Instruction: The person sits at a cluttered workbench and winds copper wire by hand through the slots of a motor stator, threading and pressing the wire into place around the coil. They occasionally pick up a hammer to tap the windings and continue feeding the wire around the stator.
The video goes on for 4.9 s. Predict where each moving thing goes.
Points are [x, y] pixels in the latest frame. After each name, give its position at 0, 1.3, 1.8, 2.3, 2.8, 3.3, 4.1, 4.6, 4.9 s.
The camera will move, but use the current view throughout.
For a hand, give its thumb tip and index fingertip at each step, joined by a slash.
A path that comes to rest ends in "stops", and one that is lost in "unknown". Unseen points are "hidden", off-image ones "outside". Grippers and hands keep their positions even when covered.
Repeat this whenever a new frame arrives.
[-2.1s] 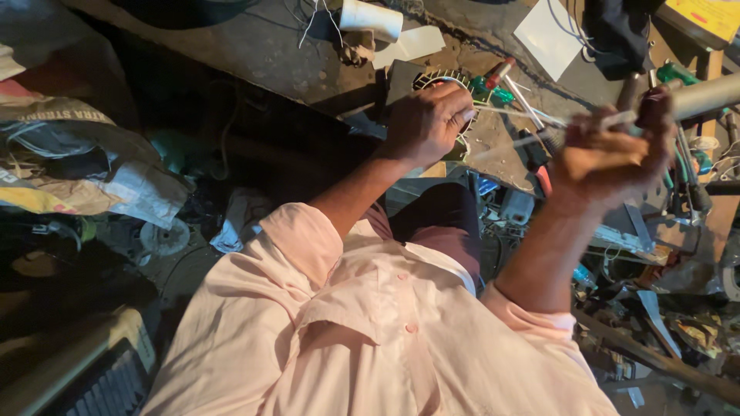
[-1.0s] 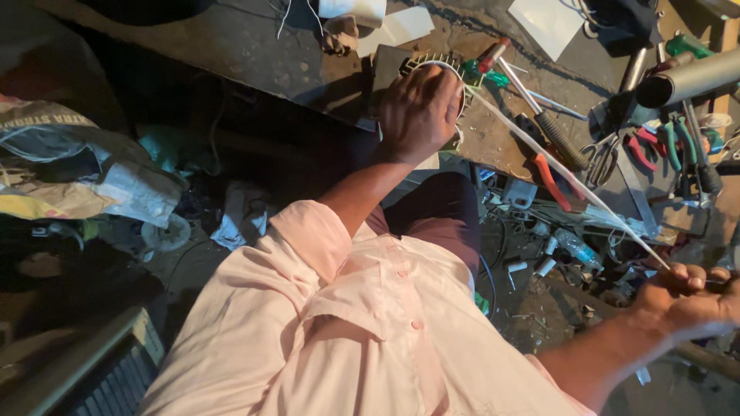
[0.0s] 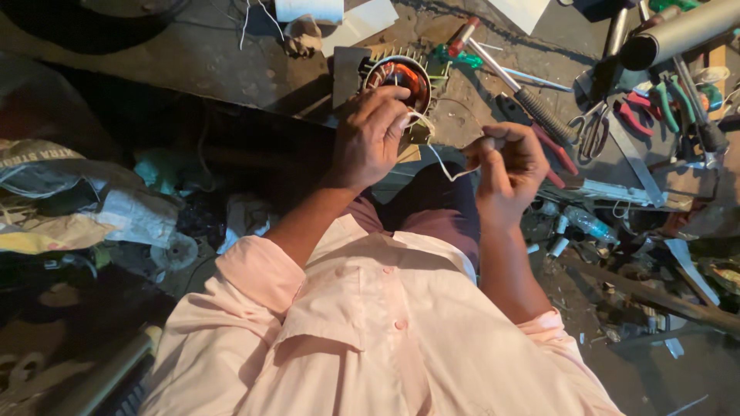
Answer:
motor stator with copper windings: [398, 88] [404, 80] stops
white binding string: [445, 169] [450, 157] [437, 156] [433, 116] [435, 154] [426, 108] [439, 151] [436, 144] [441, 154]
left hand: [405, 116]/[405, 113] [422, 107]/[418, 108] [426, 105]/[420, 106] [424, 104]/[416, 103] [423, 103]/[415, 103] [416, 94]/[408, 99] [422, 91]/[414, 96] [421, 98]/[416, 99] [419, 101]/[411, 103]
right hand: [492, 142]/[491, 131] [478, 111]/[475, 105] [454, 108]/[455, 106] [447, 117]/[443, 107] [447, 116]/[446, 113] [448, 108]/[450, 106] [452, 107]/[456, 110] [452, 103]/[453, 100] [453, 107]/[454, 104]

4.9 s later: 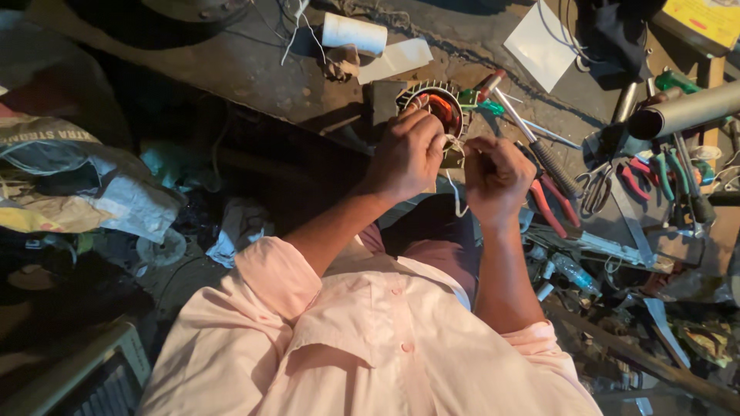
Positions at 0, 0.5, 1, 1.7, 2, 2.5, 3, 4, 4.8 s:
motor stator with copper windings: [431, 114] [430, 114] [430, 116] [429, 119] [429, 117] [430, 115] [432, 116] [428, 110] [436, 99]
white binding string: [454, 191] [449, 189] [457, 189] [450, 181] [448, 180] [457, 186] [449, 115] [434, 69] [431, 192]
left hand: [440, 138]/[432, 139] [439, 140]/[432, 140] [443, 147]/[437, 145] [433, 164]/[436, 153] [434, 164]/[433, 157] [427, 154]/[434, 147] [424, 66]/[425, 84] [427, 47]/[431, 61] [417, 48]/[408, 58]
right hand: [471, 148]/[473, 146] [464, 147]/[469, 147] [483, 168]/[481, 164] [478, 114]/[474, 108] [466, 119]/[467, 106] [474, 110]/[466, 104] [467, 83]/[461, 78] [431, 102]/[434, 102] [490, 337]/[490, 326]

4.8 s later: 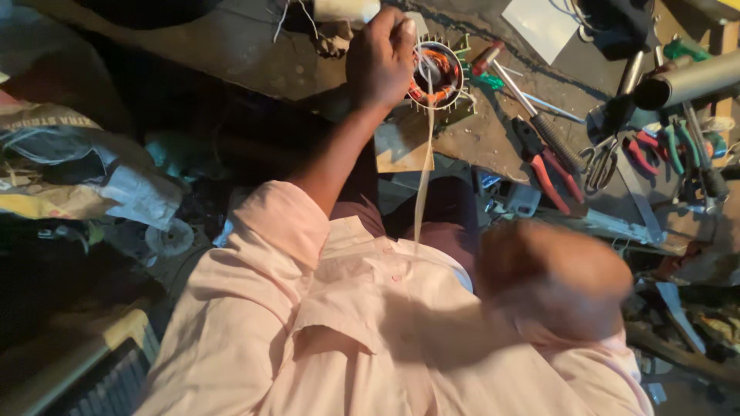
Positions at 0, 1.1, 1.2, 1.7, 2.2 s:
motor stator with copper windings: [434, 75] [418, 80] [418, 76] [408, 79] [406, 89]
white binding string: [427, 164] [431, 101] [430, 98] [426, 104] [419, 111]
left hand: [412, 22]/[405, 33] [452, 17]/[439, 2] [424, 73]/[416, 3] [368, 103]/[392, 24] [394, 119]/[391, 45]
right hand: [488, 309]/[488, 298] [422, 40]/[424, 35] [426, 44]/[427, 31] [425, 44]/[426, 47] [416, 46]/[419, 44]

